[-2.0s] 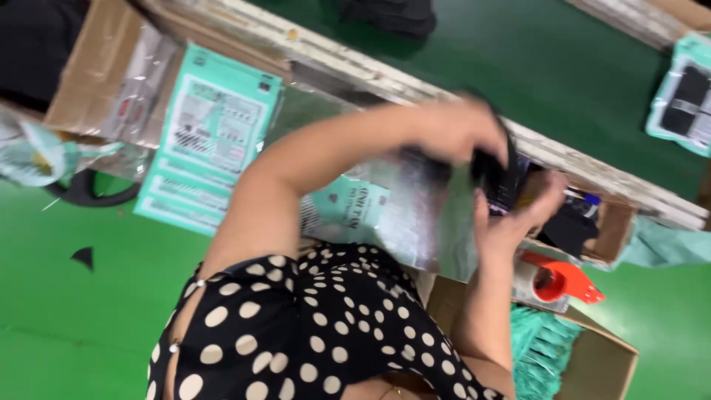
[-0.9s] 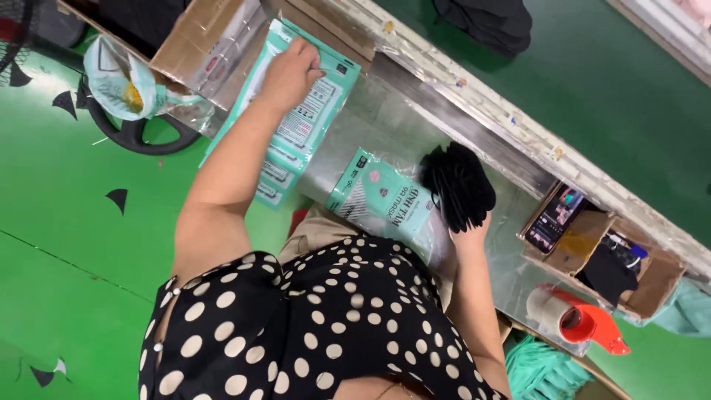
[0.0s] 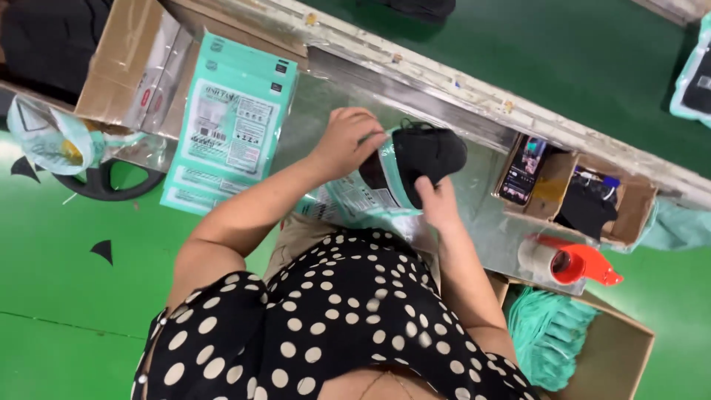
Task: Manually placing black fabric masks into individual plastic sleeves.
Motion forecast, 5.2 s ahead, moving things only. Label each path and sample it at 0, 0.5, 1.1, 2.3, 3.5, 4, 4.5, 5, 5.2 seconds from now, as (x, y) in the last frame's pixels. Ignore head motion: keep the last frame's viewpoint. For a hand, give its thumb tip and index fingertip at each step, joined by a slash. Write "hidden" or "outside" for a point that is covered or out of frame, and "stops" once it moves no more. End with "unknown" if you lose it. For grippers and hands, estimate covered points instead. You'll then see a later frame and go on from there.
stack of black masks: (417, 159) (378, 186) (381, 191) (691, 76) stops
teal plastic sleeve: (372, 183) (384, 180) (386, 187) (681, 67) stops
stack of black masks: (422, 9) (422, 9) (422, 9) (492, 165) (420, 162) (412, 144) (422, 148) (438, 165) (441, 168)
teal plastic sleeve: (235, 114) (235, 114) (235, 114) (235, 114) (245, 105) (233, 90) (242, 87) (237, 85) (247, 76)
left hand: (383, 142)/(378, 136) (409, 166)/(402, 151) (418, 170)/(413, 164) (447, 159)/(484, 132) (253, 73)/(244, 67) (243, 60)/(233, 53) outside (242, 62)/(235, 45) (250, 47)/(240, 28)
right hand: (418, 178)/(414, 166) (419, 182)/(425, 173) (418, 173)/(418, 171) (470, 171)/(473, 150) (419, 177)/(420, 162) (416, 161)/(418, 152) (424, 166)/(425, 156) (433, 170)/(439, 155) (430, 184)/(435, 169)

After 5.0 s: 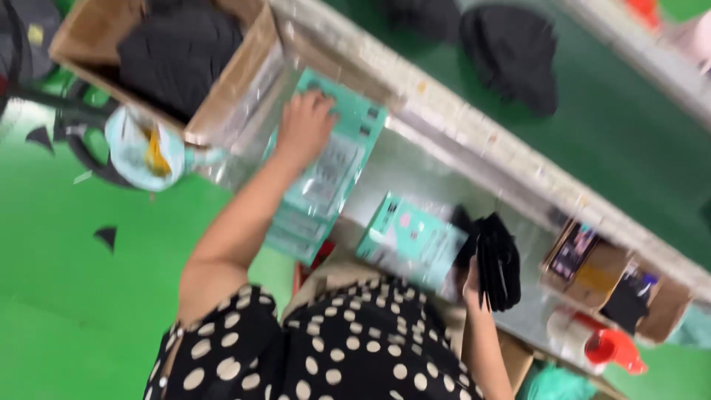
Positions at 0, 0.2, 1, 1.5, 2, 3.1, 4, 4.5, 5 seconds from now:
stack of black masks: (495, 262) (494, 263) (491, 274) (492, 244) (446, 264) (452, 287) (710, 264) stops
teal plastic sleeve: (330, 144) (342, 139) (353, 162) (455, 232) (428, 269) (467, 292) outside stops
stack of black masks: (511, 53) (511, 53) (511, 53) (511, 53) (511, 53) (511, 53) (582, 312) (505, 262) (556, 281)
left hand: (335, 122)/(334, 106) (346, 111)/(344, 93) (356, 134)/(349, 130) (437, 264)/(452, 261) (458, 252)/(456, 251) (500, 280)/(495, 274) (528, 302)/(582, 284) (454, 259)/(473, 224) (358, 137)/(353, 128)
right hand: (475, 256)/(482, 242) (467, 267)/(473, 253) (473, 276)/(483, 266) (457, 263)/(464, 249) (441, 288)/(449, 263) (488, 288)/(492, 287) (517, 285)/(542, 274) (482, 279)/(496, 257) (539, 298)/(603, 283)

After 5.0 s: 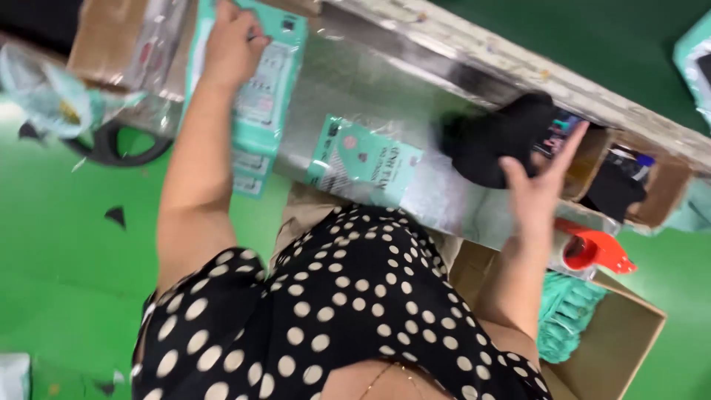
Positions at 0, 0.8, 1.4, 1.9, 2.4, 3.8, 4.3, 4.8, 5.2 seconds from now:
stack of black masks: (502, 140) (503, 151) (463, 166) (409, 200) (413, 203) outside outside hidden hidden
teal plastic sleeve: (253, 78) (497, 154) (446, 188) (429, 208) (426, 212) outside stops
stack of black masks: outside outside hidden hidden hidden (602, 0) (643, 109) (498, 179) (479, 163)
single black mask: hidden hidden hidden hidden hidden hidden hidden (506, 139) (502, 111)
left hand: (267, 43)/(255, 33) (417, 168)/(440, 169) (439, 139)/(441, 139) (445, 178)/(438, 171) (440, 167)/(435, 161) (544, 6)/outside (533, 108)/(540, 82) (471, 172)/(492, 125) (451, 170)/(474, 125)
right hand: (505, 169)/(575, 130) (463, 164)/(464, 151) (438, 185)/(436, 169) (448, 186)/(454, 171) (449, 182)/(449, 178) (507, 183)/(501, 173) (565, 131)/(582, 114) (516, 101)/(523, 100) (564, 100)/(579, 82)

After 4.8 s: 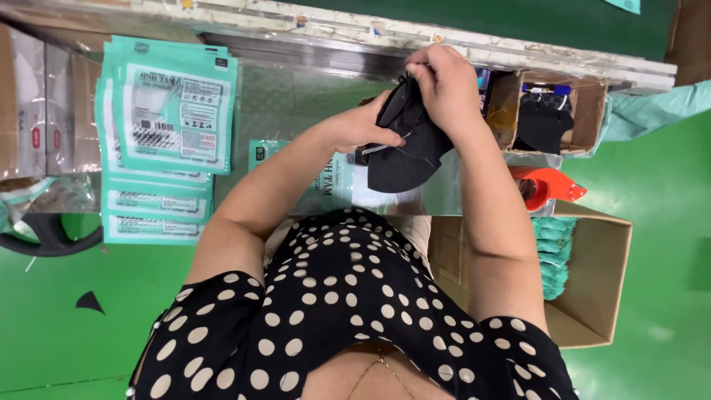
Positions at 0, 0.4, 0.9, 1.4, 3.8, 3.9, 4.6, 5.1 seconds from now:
stack of black masks: (405, 142) (394, 134) (411, 130) (411, 129) (411, 94) (386, 114) (407, 153) (463, 134)
single black mask: (413, 106) (408, 81) (590, 103) (540, 124) stops
single black mask: hidden hidden hidden hidden hidden (185, 42) (367, 117) (347, 115)
left hand: (398, 147)/(408, 98) (381, 151)/(393, 103) (377, 150)/(381, 104) (374, 150)/(389, 108) outside (168, 89)/(167, 80) (343, 137)/(342, 108) (318, 125)/(303, 84)
right hand: (411, 68)/(416, 64) (462, 57)/(469, 36) (620, 80)/(633, 74) (466, 135)/(515, 81) (451, 124)/(468, 99) (431, 136)/(446, 108) (428, 136)/(418, 117) (453, 143)/(439, 128)

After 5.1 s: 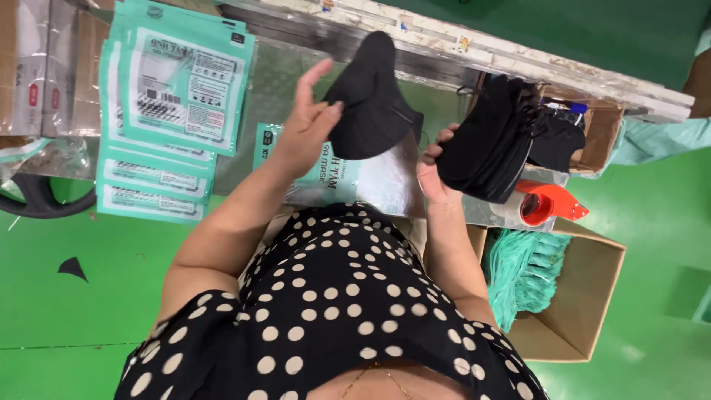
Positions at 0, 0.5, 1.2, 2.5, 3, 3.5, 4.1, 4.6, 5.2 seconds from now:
stack of black masks: (491, 139) (462, 143) (409, 139) (389, 129) (392, 139) (401, 91) (254, 37) (359, 127) (331, 188)
teal plastic sleeve: (185, 80) (185, 80) (185, 80) (317, 130) (329, 141) (316, 83) (178, 58) (275, 137) (330, 177)
single black mask: (370, 102) (376, 118) hidden hidden hidden hidden hidden hidden hidden
pile of teal plastic sleeves: (170, 111) (170, 111) (170, 111) (170, 111) (172, 109) (170, 110) (164, 118) (177, 99) (177, 99)
left hand: (339, 109)/(328, 63) (354, 123)/(352, 81) (333, 127)/(335, 94) outside (73, 153)/(101, 141) (115, 183)/(81, 188) (157, 143)/(108, 140) (269, 127)/(250, 93) (347, 152)/(343, 149)
right hand: (467, 145)/(455, 128) (444, 143)/(445, 125) (390, 150)/(396, 130) (365, 146)/(370, 132) (369, 155)/(376, 161) (381, 116)/(371, 110) (237, 60)/(226, 57) (330, 150)/(337, 138) (339, 190)/(334, 170)

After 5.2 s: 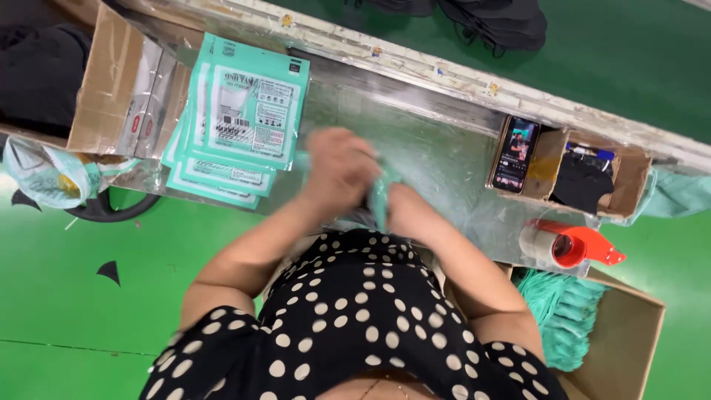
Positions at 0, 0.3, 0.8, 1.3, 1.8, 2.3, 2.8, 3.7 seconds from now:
stack of black masks: (361, 206) (358, 178) (377, 192) outside hidden hidden hidden hidden
teal plastic sleeve: (361, 194) (363, 171) (378, 190) (703, 90) hidden hidden hidden hidden
stack of black masks: (497, 23) (497, 23) (497, 23) (497, 23) (602, 25) (406, 164) (405, 147) (392, 136)
teal plastic sleeve: (251, 106) (251, 106) (251, 106) (251, 106) (251, 106) (251, 106) (259, 104) (350, 168)
left hand: (378, 171)/(375, 168) (362, 153)/(356, 141) (390, 168)/(385, 164) (385, 144)/(383, 106) (370, 157)/(373, 137) (380, 164)/(392, 126) (265, 73)/(257, 63) (351, 123)/(347, 118)
right hand: (368, 209)/(364, 190) (384, 186)/(386, 178) (388, 176)/(386, 168) (671, 113)/(652, 94) (604, 21)/outside (424, 198)/(484, 133) (399, 170)/(400, 161) (397, 154)/(391, 144)

